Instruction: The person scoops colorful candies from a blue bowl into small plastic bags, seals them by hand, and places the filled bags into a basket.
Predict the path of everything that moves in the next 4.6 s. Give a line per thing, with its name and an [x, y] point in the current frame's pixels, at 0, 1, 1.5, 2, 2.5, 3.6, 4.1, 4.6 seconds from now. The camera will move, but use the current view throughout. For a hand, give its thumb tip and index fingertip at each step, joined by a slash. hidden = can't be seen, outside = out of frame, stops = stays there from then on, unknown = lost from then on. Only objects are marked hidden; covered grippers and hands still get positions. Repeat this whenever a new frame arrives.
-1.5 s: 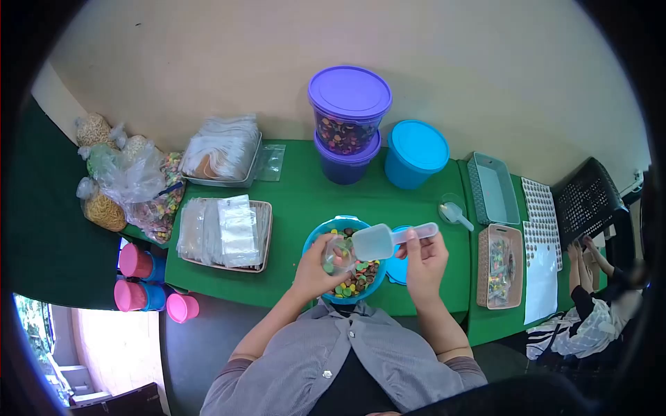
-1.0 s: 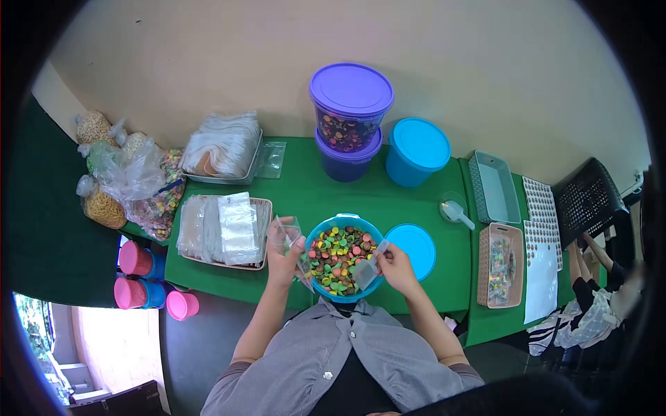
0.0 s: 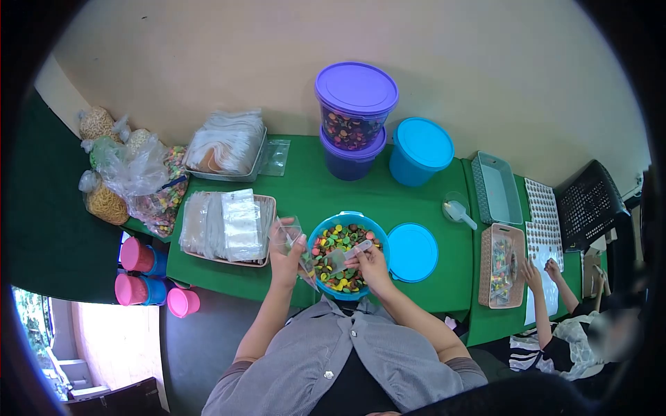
translucent plastic scoop: [342, 257] [391, 243] [375, 245] stops
small clear zip bag: [296, 245] [331, 252] [336, 260] [355, 289] [367, 294] [505, 261] [511, 261] [511, 261]
small clear zip bag: hidden hidden hidden hidden [243, 226] [246, 220] [340, 238] [361, 251]
left hand: [304, 239]/[291, 221] [346, 265]/[320, 230] [312, 240]/[333, 235] [346, 259]/[346, 258] [340, 260]/[347, 259] [254, 258]/[254, 243] [316, 252]/[309, 247] [347, 252]/[337, 236]
right hand: [358, 248]/[354, 247] [410, 249]/[411, 245] [378, 242]/[392, 217] [358, 263]/[356, 259] [375, 265]/[366, 264] [496, 251]/[501, 249] [366, 247]/[360, 239] [372, 257]/[371, 249]

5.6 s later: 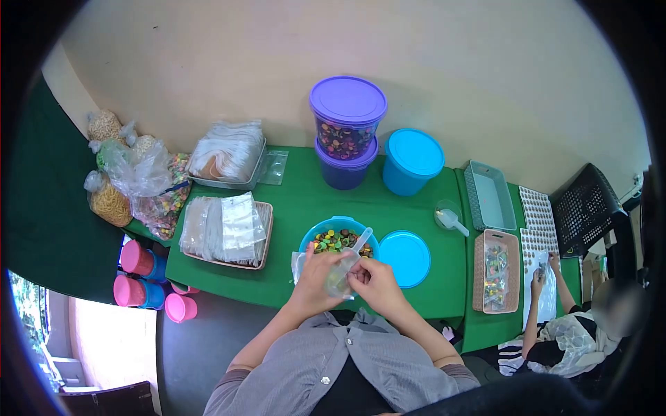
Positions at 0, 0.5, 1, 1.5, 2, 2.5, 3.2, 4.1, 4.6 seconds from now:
translucent plastic scoop: [358, 244] [358, 244] [348, 250] [355, 247] [351, 254] [345, 259] [334, 252] [352, 242] [350, 245]
small clear zip bag: [333, 277] [299, 280] [258, 274] [246, 256] [259, 249] [265, 246] [265, 249] [293, 254] [305, 252]
left hand: [346, 290]/[347, 258] [324, 282]/[308, 262] [273, 270]/[262, 252] [269, 253]/[253, 239] [290, 257]/[276, 238] [292, 253]/[279, 237] [291, 253]/[277, 237] [319, 271]/[307, 243] [340, 272]/[333, 241]
right hand: [349, 275]/[353, 274] [317, 302]/[315, 256] [324, 274]/[328, 239] [373, 255]/[371, 247] [363, 256]/[368, 255] [354, 256]/[358, 259] [346, 243]/[340, 245] [389, 231]/[379, 234] [373, 228]/[368, 233]

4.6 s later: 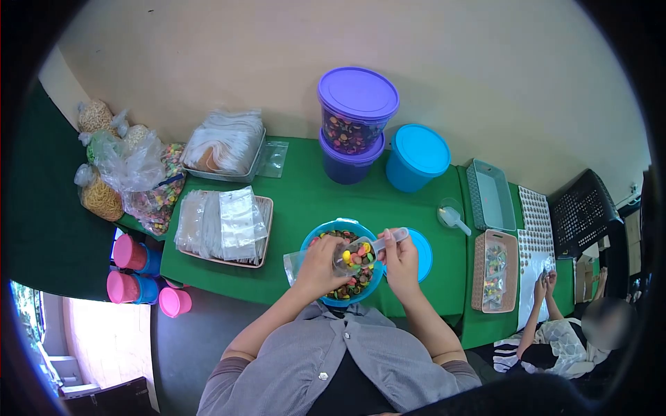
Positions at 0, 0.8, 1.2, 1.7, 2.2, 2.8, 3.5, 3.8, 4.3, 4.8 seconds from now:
translucent plastic scoop: [364, 252] [373, 238] [365, 248] stops
small clear zip bag: [321, 262] [305, 242] [330, 273] [346, 282] [348, 301] [366, 276] [410, 222] [503, 255] [501, 265] [502, 269]
small clear zip bag: hidden hidden hidden hidden hidden hidden [253, 212] [253, 212] [265, 214] [369, 243]
left hand: [350, 276]/[344, 244] [319, 246]/[286, 220] [298, 235]/[330, 227] [340, 260]/[339, 259] [328, 263]/[336, 256] [351, 268]/[358, 261] [326, 235]/[330, 219] [268, 238]/[254, 215] [254, 244]/[253, 238] [337, 282]/[346, 264]
right hand: [388, 234]/[381, 238] [400, 232]/[395, 230] [368, 248]/[374, 232] [350, 262]/[347, 258] [368, 263]/[355, 261] [362, 260]/[371, 243] [411, 252]/[413, 244] [505, 264]/[507, 263] [486, 250]/[494, 246] [369, 245]/[357, 248]

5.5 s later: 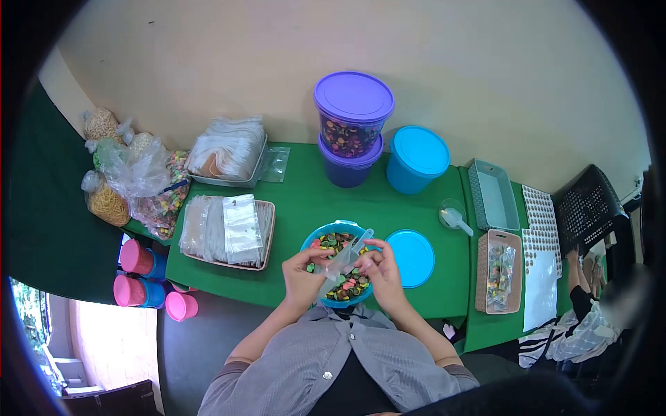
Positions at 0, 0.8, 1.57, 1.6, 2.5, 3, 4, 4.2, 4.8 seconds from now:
translucent plastic scoop: [352, 251] [352, 251] [352, 251] [352, 251] [339, 232] [341, 248] [337, 252] [338, 255] [366, 250]
small clear zip bag: [339, 265] [339, 275] [307, 272] [304, 271] [285, 247] [295, 248] [296, 249] [291, 252] [319, 257]
left hand: [337, 266]/[329, 250] [350, 282]/[348, 256] [333, 277]/[317, 258] [330, 277]/[314, 258] [302, 250]/[286, 236] [308, 250]/[295, 238] [308, 251]/[295, 240] [309, 251]/[291, 239] [326, 274]/[318, 237]
right hand: [364, 260]/[364, 244] [355, 272]/[354, 264] [334, 300]/[329, 265] [333, 299]/[328, 265] [359, 239]/[357, 236] [348, 248]/[349, 246] [357, 241]/[352, 245] [361, 244]/[354, 247] [403, 241]/[392, 244]

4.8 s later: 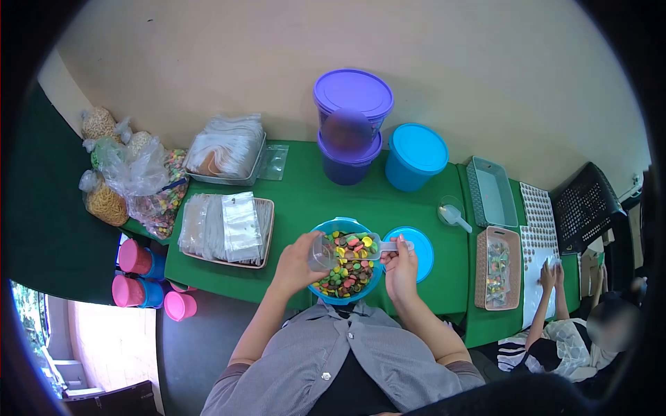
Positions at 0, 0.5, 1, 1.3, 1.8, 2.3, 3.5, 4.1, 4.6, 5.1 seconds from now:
translucent plastic scoop: [366, 246] [368, 252] [387, 247] [361, 250] hidden hidden [367, 252] stops
small clear zip bag: [321, 254] [342, 261] [343, 255] [315, 237] [345, 267] [346, 275] [358, 269] [499, 262] stops
left hand: [326, 271]/[319, 235] [352, 282]/[345, 245] [357, 276]/[347, 234] [322, 242]/[300, 211] [339, 245]/[339, 245] [335, 252]/[340, 245] [333, 257]/[351, 251] [256, 246]/[239, 231] [246, 241]/[242, 239] [242, 242]/[222, 229]
right hand: [403, 238]/[393, 241] [377, 236]/[376, 241] [413, 237]/[409, 239] [373, 245]/[372, 242] [348, 254]/[346, 244] [364, 252]/[357, 251] [376, 276]/[369, 264] [486, 266]/[494, 263] [457, 223]/[466, 213] [405, 220]/[406, 208]

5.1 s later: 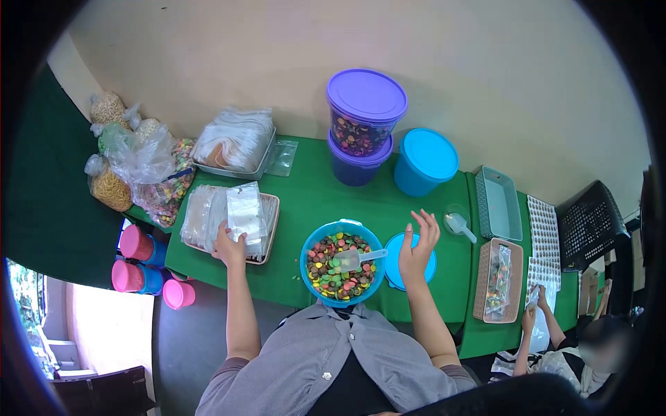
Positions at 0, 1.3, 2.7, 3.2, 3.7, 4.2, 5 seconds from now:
translucent plastic scoop: [355, 259] hidden hidden [351, 261] [352, 260] [367, 276] [350, 252]
small clear zip bag: [245, 212] [337, 269] [338, 270] [294, 261] [286, 239] [305, 241] [303, 241]
left hand: [245, 237]/[226, 223] [333, 261]/[324, 231] [340, 278]/[337, 256] [310, 259]/[285, 241] [298, 240]/[283, 229] [314, 246]/[301, 233] [312, 247]/[300, 233]
right hand: [411, 228]/[413, 216] [349, 266]/[347, 262] [354, 275]/[357, 261] [350, 268]/[358, 233] [369, 270]/[373, 270] [374, 271]/[380, 273] [362, 258]/[360, 253]

